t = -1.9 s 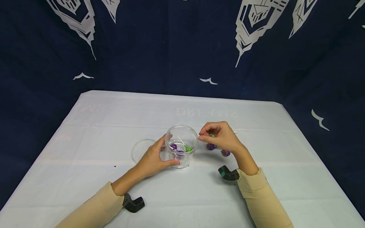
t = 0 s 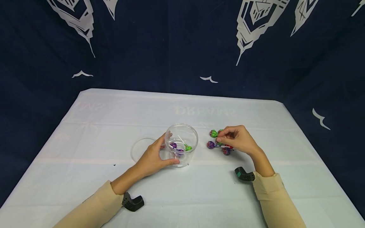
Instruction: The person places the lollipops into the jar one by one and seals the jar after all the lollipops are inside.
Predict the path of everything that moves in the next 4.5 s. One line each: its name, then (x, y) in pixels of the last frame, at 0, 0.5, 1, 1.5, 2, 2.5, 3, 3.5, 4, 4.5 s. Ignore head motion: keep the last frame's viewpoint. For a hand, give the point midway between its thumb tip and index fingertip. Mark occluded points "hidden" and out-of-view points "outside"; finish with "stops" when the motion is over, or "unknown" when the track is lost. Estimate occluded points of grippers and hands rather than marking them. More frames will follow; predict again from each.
purple lollipop: (212, 145) (212, 145) (212, 145) (212, 146) (212, 145) (212, 145) (213, 144) (212, 140) (213, 135) (213, 127)
right hand: (223, 139) (224, 142) (223, 146) (223, 148) (224, 148) (224, 149) (224, 147) (224, 143) (225, 137) (225, 130)

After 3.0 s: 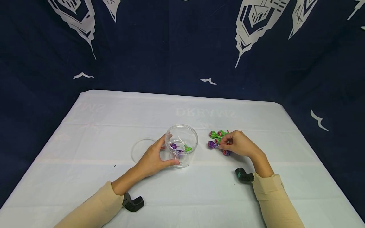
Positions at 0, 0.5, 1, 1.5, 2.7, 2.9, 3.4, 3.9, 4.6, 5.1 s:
purple lollipop: (213, 145) (212, 141) (212, 135) (212, 128) (205, 125) (201, 126) (193, 131) (188, 137) hidden hidden
right hand: (224, 148) (224, 143) (224, 138) (224, 131) (219, 128) (215, 128) (207, 130) (199, 134) (198, 136) (207, 137)

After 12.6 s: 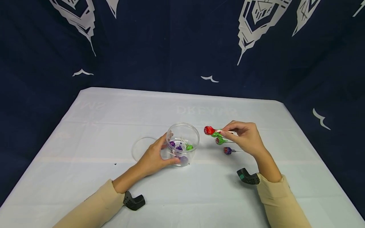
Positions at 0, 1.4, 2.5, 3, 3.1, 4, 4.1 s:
red lollipop: (210, 130) (188, 155) stops
right hand: (226, 134) (202, 138) (224, 139) (235, 144) (237, 146) (243, 150) (243, 150)

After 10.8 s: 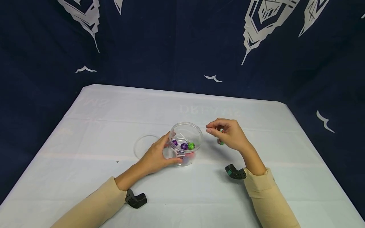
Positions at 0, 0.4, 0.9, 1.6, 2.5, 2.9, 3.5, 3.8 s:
right hand: (212, 130) (218, 133) (228, 136) (236, 137) (237, 141) stops

